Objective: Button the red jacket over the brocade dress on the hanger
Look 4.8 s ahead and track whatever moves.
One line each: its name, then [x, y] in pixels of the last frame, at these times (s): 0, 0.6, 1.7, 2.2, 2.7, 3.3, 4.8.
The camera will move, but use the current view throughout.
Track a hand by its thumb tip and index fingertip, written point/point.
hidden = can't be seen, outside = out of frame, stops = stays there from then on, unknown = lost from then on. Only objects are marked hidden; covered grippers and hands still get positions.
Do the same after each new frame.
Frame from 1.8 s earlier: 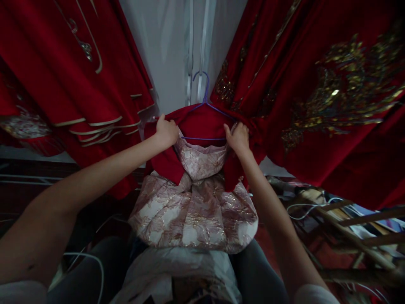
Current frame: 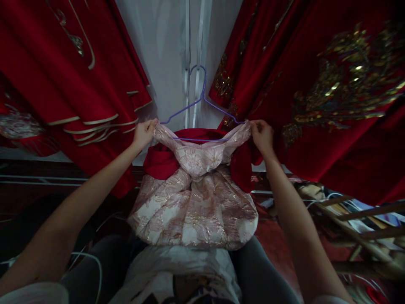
red jacket with jeweled buttons: [200, 139] [200, 139] [200, 139] [200, 139] [200, 139] [200, 139] [163, 160]
left hand: [156, 121]/[158, 129] [193, 148]/[192, 149] [203, 153]/[203, 155] [171, 130]/[174, 135] [147, 130]/[150, 136] [150, 123]/[152, 132] [154, 149]/[152, 147]
right hand: [251, 122]/[249, 124] [224, 145]/[223, 147] [243, 120]/[241, 121] [236, 121]/[234, 124] stops

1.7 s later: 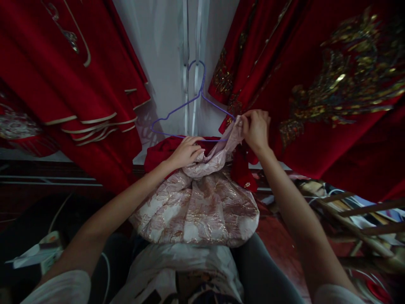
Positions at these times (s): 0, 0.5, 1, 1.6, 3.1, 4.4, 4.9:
red jacket with jeweled buttons: [171, 150] [171, 150] [171, 150] [171, 150] [163, 158] [185, 126] [186, 129]
left hand: [204, 151]/[203, 153] [170, 128]/[173, 133] [146, 128]/[149, 135] [149, 121]/[152, 130] [154, 147]/[151, 146] [193, 140]/[194, 138] [188, 153]/[193, 149]
right hand: [244, 117]/[242, 118] [237, 118]/[235, 121] [237, 116]/[236, 121] [238, 115]/[237, 121] [238, 115]/[236, 121] [237, 116]/[239, 128] [221, 110]/[225, 126]

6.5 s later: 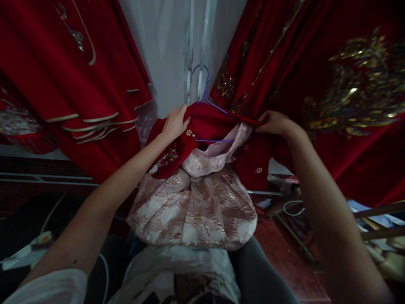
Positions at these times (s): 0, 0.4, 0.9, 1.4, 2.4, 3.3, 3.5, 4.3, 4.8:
red jacket with jeweled buttons: [199, 131] [201, 131] [200, 134] [201, 131] [202, 137] stops
left hand: [190, 117]/[189, 110] [192, 119]/[190, 111] [193, 126]/[187, 112] [182, 144]/[178, 127] [198, 144]/[200, 143] [204, 145]/[206, 143] [205, 145]/[207, 144] [199, 148]/[205, 145] [190, 149]/[196, 159]
right hand: [257, 129]/[258, 124] [245, 131]/[246, 128] [205, 137]/[209, 131] [215, 142]/[217, 132] [207, 146]/[210, 138] [210, 144]/[209, 135] [210, 144]/[209, 134] [207, 153]/[214, 138] [208, 156]/[208, 154]

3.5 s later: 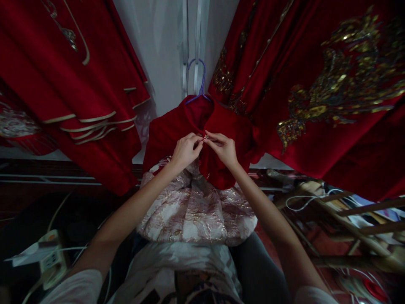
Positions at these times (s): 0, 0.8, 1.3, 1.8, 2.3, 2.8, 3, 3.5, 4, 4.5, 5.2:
left hand: [202, 142]/[204, 141] [196, 145]/[202, 143] [187, 146]/[193, 157] [183, 153]/[179, 149] [182, 149]/[181, 150] [178, 147]/[179, 149] [178, 147]/[179, 149] [181, 154]/[181, 150] [177, 155]/[176, 151] [181, 174]/[180, 161] [177, 165]/[172, 154]
right hand: [207, 141]/[205, 131] [205, 150]/[211, 135] [205, 153]/[205, 151] [197, 167]/[203, 161] [187, 157]/[192, 151] [183, 152]/[187, 150] [185, 152]/[188, 151] [184, 150]/[187, 150] [190, 158]/[188, 155] [194, 174]/[198, 168] [199, 174]/[200, 171]

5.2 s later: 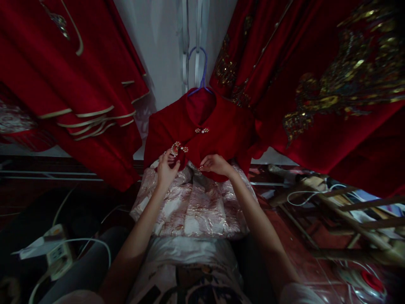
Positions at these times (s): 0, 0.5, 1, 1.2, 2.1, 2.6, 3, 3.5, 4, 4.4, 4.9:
left hand: [178, 161]/[172, 150] [180, 161]/[176, 150] [180, 164]/[176, 159] [181, 167]/[178, 163] [183, 167]/[182, 164] [183, 168]/[178, 163] [184, 167]/[183, 165] [184, 166]/[182, 166] [180, 153]/[181, 152] [184, 148]/[185, 148] [183, 146]/[183, 149]
right hand: [201, 170]/[201, 166] [197, 169]/[196, 165] [187, 163]/[186, 162] [187, 166]/[184, 167] [187, 164]/[183, 159] [193, 158]/[190, 155] [189, 165]/[188, 161] [188, 166]/[187, 164] [196, 173]/[194, 171] [204, 174]/[201, 171] [203, 174]/[201, 171]

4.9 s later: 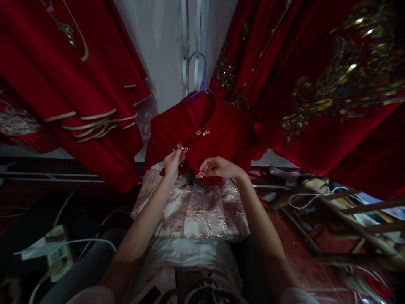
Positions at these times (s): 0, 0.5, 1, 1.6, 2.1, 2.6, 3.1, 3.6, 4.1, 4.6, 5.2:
red jacket with jeweled buttons: [201, 134] [200, 134] [201, 134] [201, 134] [201, 135] [203, 136] [203, 135] [202, 135] [198, 120] [200, 124] [197, 129]
pink brocade dress: [193, 206] [193, 206] [193, 206] [193, 206] [193, 206] [193, 206] [193, 206] [193, 206] [193, 206] [193, 206] [192, 193]
left hand: [182, 148]/[183, 150] [180, 149]/[182, 149] [181, 147]/[183, 148] [183, 149]/[184, 150] [196, 139]/[198, 135] [205, 137]/[207, 133] [205, 135]/[205, 136] [208, 136]/[204, 134] [183, 112]/[186, 116] unknown
right hand: [203, 175]/[200, 172] [202, 175]/[200, 173] [202, 175]/[199, 173] [203, 175]/[200, 173] [208, 180]/[204, 177] [211, 180]/[206, 177] [210, 180]/[205, 176] [207, 128]/[205, 123] [216, 118]/[230, 117] [233, 112]/[244, 122] [248, 116]/[244, 115]

